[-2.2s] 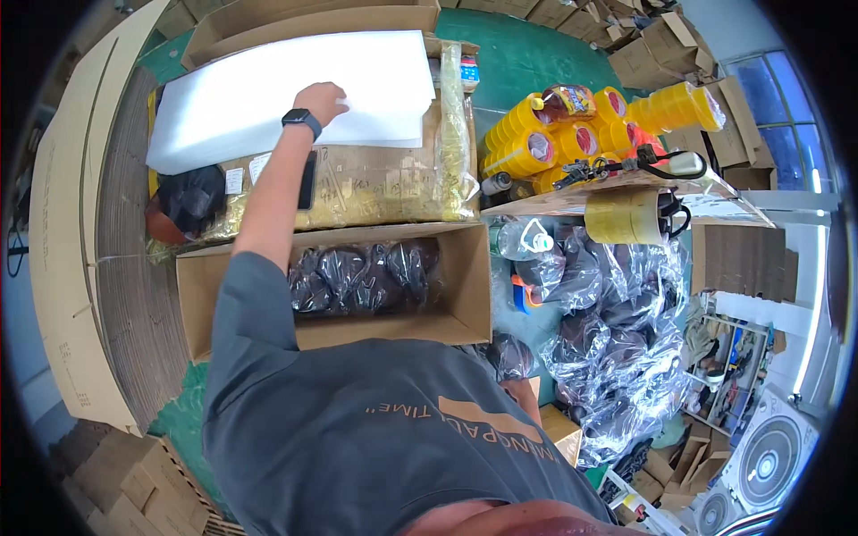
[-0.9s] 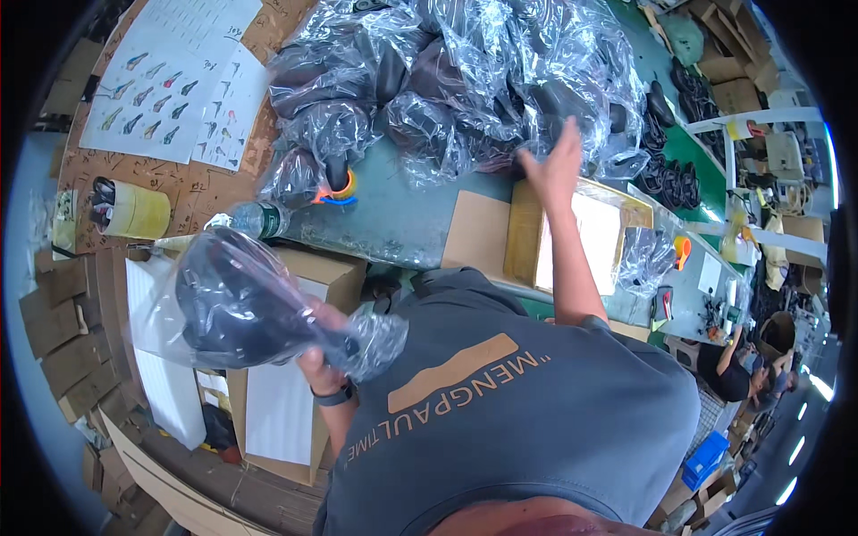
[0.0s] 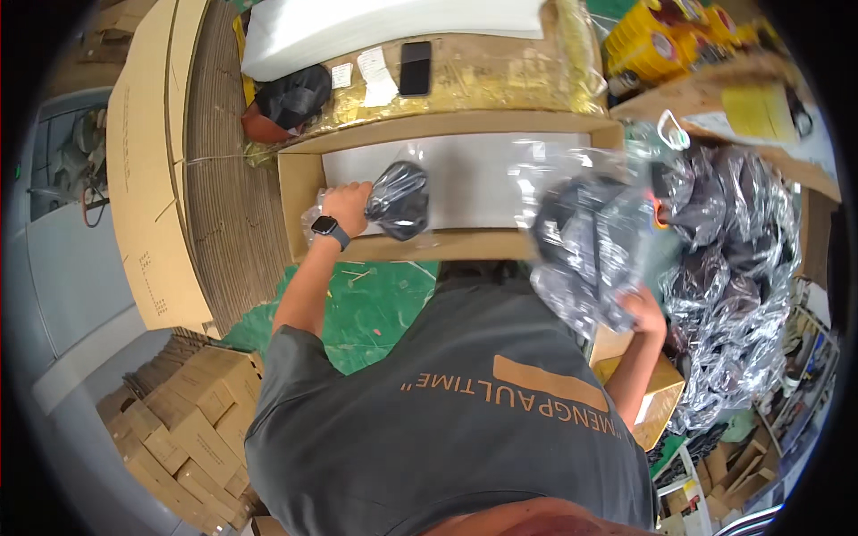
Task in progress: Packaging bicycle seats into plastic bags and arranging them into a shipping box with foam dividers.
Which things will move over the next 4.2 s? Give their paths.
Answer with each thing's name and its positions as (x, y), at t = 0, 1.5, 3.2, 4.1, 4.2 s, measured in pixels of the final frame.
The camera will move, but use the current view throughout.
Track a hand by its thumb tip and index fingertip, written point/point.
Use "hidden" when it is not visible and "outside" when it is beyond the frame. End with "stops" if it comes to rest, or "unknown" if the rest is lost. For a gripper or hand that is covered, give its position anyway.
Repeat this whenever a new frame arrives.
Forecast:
bagged black bicycle seat: (393, 201) hidden (379, 186) stops
bagged black bicycle seat: (590, 241) hidden (422, 174) stops
bagged black bicycle seat: hidden (746, 300) (528, 181) (456, 184) (458, 183)
bagged black bicycle seat: hidden hidden (733, 292) (498, 170) (498, 170)
left hand: (363, 211)/(369, 194) (661, 261)/(689, 241) (513, 223)/(508, 183) (451, 210)/(456, 192) (450, 212)/(455, 193)
right hand: (620, 298)/(615, 278) (740, 322)/(743, 344) (714, 316)/(735, 326) (523, 210)/(525, 202) (526, 223)/(525, 212)

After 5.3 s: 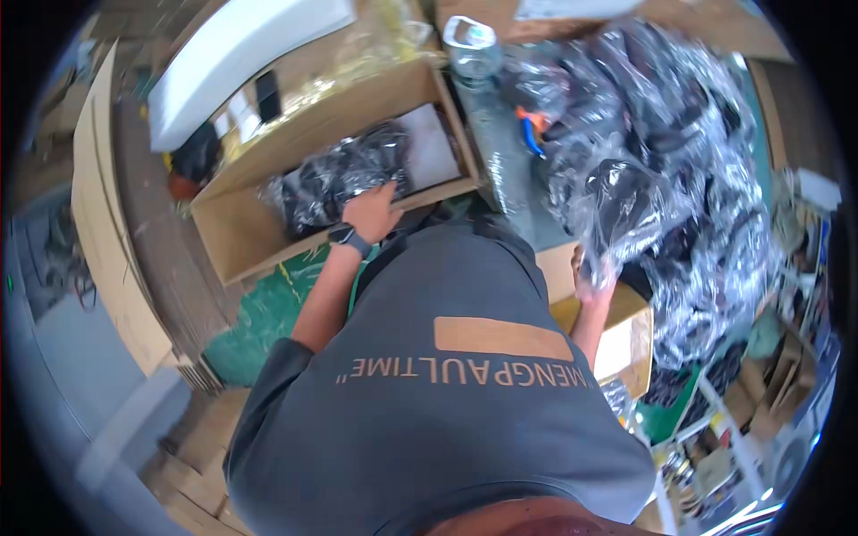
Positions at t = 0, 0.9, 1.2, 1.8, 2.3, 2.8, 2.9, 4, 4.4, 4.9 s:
bagged black bicycle seat: (619, 212) (374, 150) (429, 150) hidden hidden hidden hidden hidden hidden hidden
bagged black bicycle seat: hidden (543, 161) (580, 148) (559, 156) (437, 126) (189, 198) (190, 191) (287, 206) (279, 209) hidden
bagged black bicycle seat: hidden hidden hidden hidden (638, 152) (617, 175) (617, 174) (334, 208) (319, 207) (319, 207)
bagged black bicycle seat: hidden hidden hidden (592, 108) (592, 108) (592, 108) (592, 108) hidden hidden (574, 103)
left hand: (399, 211)/(392, 182) (300, 268)/(288, 245) (342, 218)/(344, 184) (537, 214)/(541, 190) (484, 218)/(478, 183) (250, 199)/(244, 165) (238, 201)/(242, 169) (297, 225)/(284, 223) (301, 234)/(295, 226) (403, 170)/(403, 143)
right hand: (604, 253)/(593, 228) (389, 135)/(379, 115) (567, 174)/(616, 176) (554, 232)/(579, 210) (626, 166)/(635, 189) (590, 195)/(629, 220) (597, 183)/(630, 215) (314, 180)/(313, 184) (321, 194)/(308, 187) (599, 122)/(585, 127)

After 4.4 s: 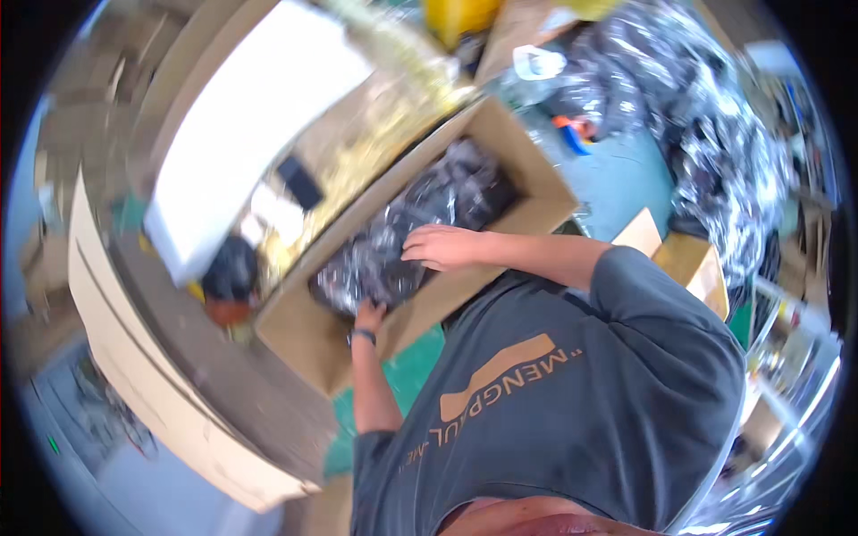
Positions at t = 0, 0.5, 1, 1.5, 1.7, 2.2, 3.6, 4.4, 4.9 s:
bagged black bicycle seat: hidden (602, 97) (638, 128) (615, 218) (617, 217) (618, 191) (406, 221) (408, 214) (408, 214)
bagged black bicycle seat: hidden (692, 102) (692, 102) (694, 111) (684, 93) (659, 156) (463, 206) stops
bagged black bicycle seat: hidden hidden hidden hidden hidden hidden hidden (661, 152) (643, 159)
left hand: (384, 303)/(371, 296) (513, 211)/(502, 183) (643, 147)/(625, 145) (609, 243)/(599, 226) (604, 247)/(598, 234) (604, 281)/(611, 226) (429, 244)/(424, 248) (488, 244)/(470, 220) (528, 242)/(516, 218)
right hand: (426, 259)/(408, 255) (632, 108)/(618, 115) (665, 144)/(658, 143) (699, 118)/(711, 138) (694, 100)/(711, 132) (643, 194)/(669, 178) (509, 184)/(481, 175) (656, 136)/(679, 129) (629, 189)/(648, 164)

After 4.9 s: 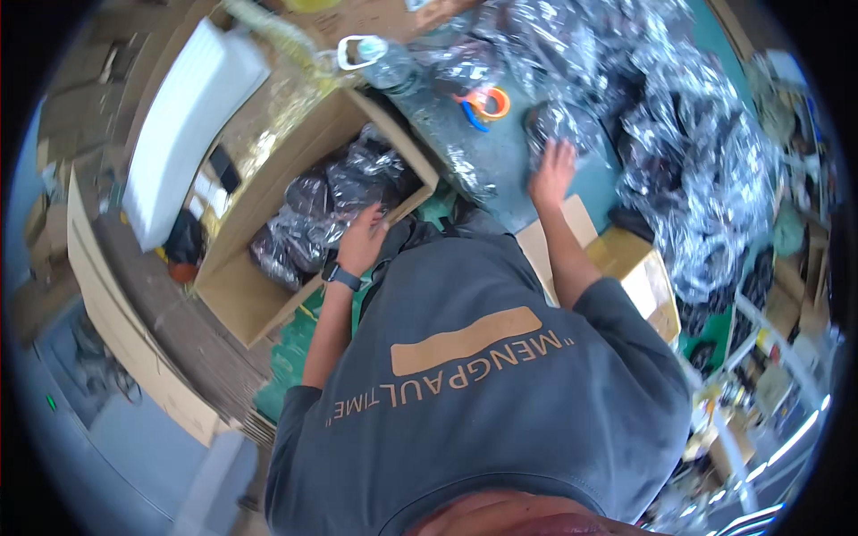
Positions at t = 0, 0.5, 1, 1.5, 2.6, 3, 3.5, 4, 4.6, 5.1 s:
white foam sheet: hidden hidden hidden hidden (190, 117) (185, 140) (301, 213) (322, 199) stops
bagged black bicycle seat: (563, 134) (533, 109) (367, 157) (384, 153) (384, 153) (384, 153) hidden hidden hidden hidden
bagged black bicycle seat: hidden hidden hidden hidden (554, 32) (554, 32) (543, 19) (457, 59) (359, 141) (241, 215)
bagged black bicycle seat: hidden hidden hidden hidden hidden hidden hidden (621, 1) (593, 7) (514, 196)
left hand: (386, 228)/(376, 205) (374, 243)/(365, 222) (326, 280)/(316, 265) (234, 229)/(233, 222) (181, 124)/(184, 118) (224, 174)/(219, 170) (357, 217)/(356, 205) (439, 129)/(422, 97) (348, 227)/(361, 177) (277, 260)/(293, 216)
right hand: (541, 168)/(561, 139) (531, 149)/(529, 146) (376, 189)/(391, 149) (376, 204)/(376, 178) (502, 267)/(509, 259) (496, 232)/(511, 217) (541, 61)/(570, 41) (501, 107)/(492, 76) (566, 1)/outside (509, 227)/(535, 217)

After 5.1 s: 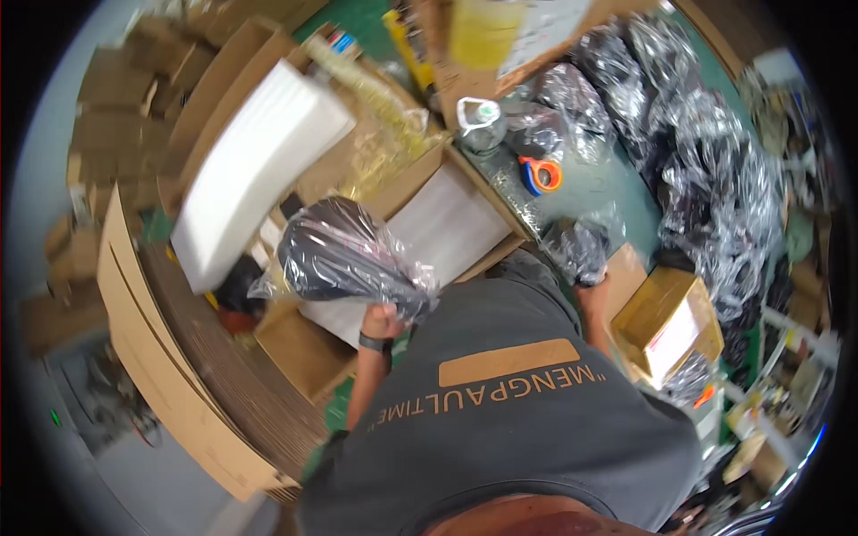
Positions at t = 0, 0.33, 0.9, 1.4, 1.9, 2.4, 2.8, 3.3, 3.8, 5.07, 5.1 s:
bagged black bicycle seat: (349, 257) (354, 285) (340, 330) (327, 323) stops
bagged black bicycle seat: (579, 249) (579, 227) (357, 283) (342, 313) (345, 295) stops
bagged black bicycle seat: (576, 105) (576, 105) (576, 105) (576, 105) (569, 98) (560, 95) (500, 168) (398, 207) (409, 258) (407, 241) (407, 241)
bagged black bicycle seat: hidden hidden hidden hidden hidden hidden (641, 117) (623, 100) (475, 239) (389, 283) (389, 283)
left hand: (391, 305)/(400, 264) (351, 318)/(342, 299) (327, 320)/(322, 309) (352, 336)/(352, 332) (427, 258)/(416, 238) (528, 214)/(510, 191) (530, 224)/(521, 212) (456, 258)/(446, 244) (376, 269)/(371, 257) (501, 280)/(501, 250) (510, 277)/(511, 248)
right hand: (578, 277)/(598, 267) (566, 279)/(568, 279) (385, 303)/(391, 288) (428, 269)/(419, 250) (581, 128)/(601, 114) (572, 134)/(568, 127) (627, 141)/(649, 141) (621, 150)/(616, 153) (531, 266)/(527, 237) (533, 123)/(556, 127) (532, 122)/(553, 127)

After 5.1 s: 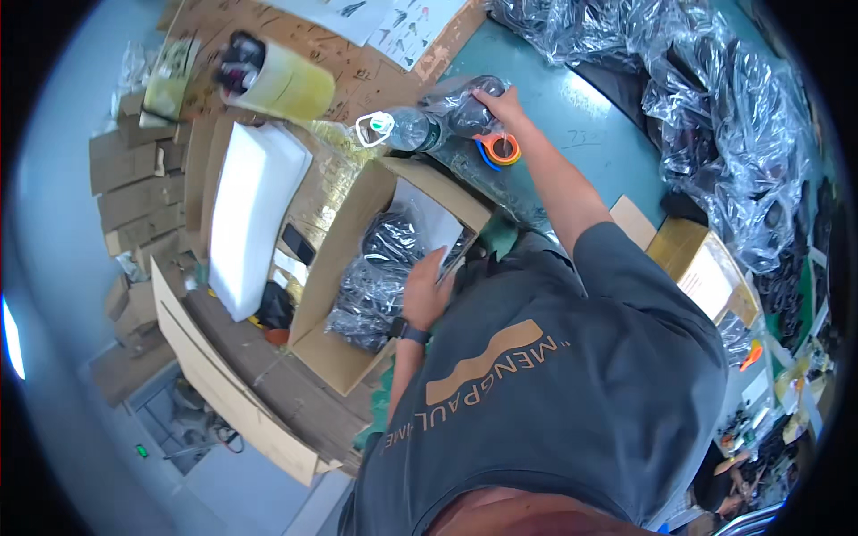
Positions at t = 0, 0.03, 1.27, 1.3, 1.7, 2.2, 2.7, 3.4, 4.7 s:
bagged black bicycle seat: (469, 107) (471, 106) (563, 183) (564, 183) (581, 190) (430, 220) (435, 229) (445, 209) (445, 209)
bagged black bicycle seat: hidden hidden hidden hidden (728, 82) (623, 181) (595, 204) (587, 186) (529, 219)
long open cardboard box: (386, 268) (386, 268) (386, 268) (386, 268) (386, 268) (386, 268) (386, 268) (386, 268) (389, 287)
left hand: (451, 277)/(443, 248) (459, 273)/(451, 244) (548, 208)/(530, 174) (546, 210)/(529, 177) (571, 227)/(573, 213) (438, 292)/(423, 253) (408, 215)/(409, 219) (441, 272)/(436, 258) (315, 358)/(321, 360)
right hand: (469, 95)/(504, 86) (469, 94)/(502, 87) (678, 130)/(697, 106) (708, 115)/(734, 100) (729, 81)/(758, 109) (616, 209)/(645, 205) (598, 236)/(614, 238) (588, 207)/(614, 171) (433, 196)/(452, 168)

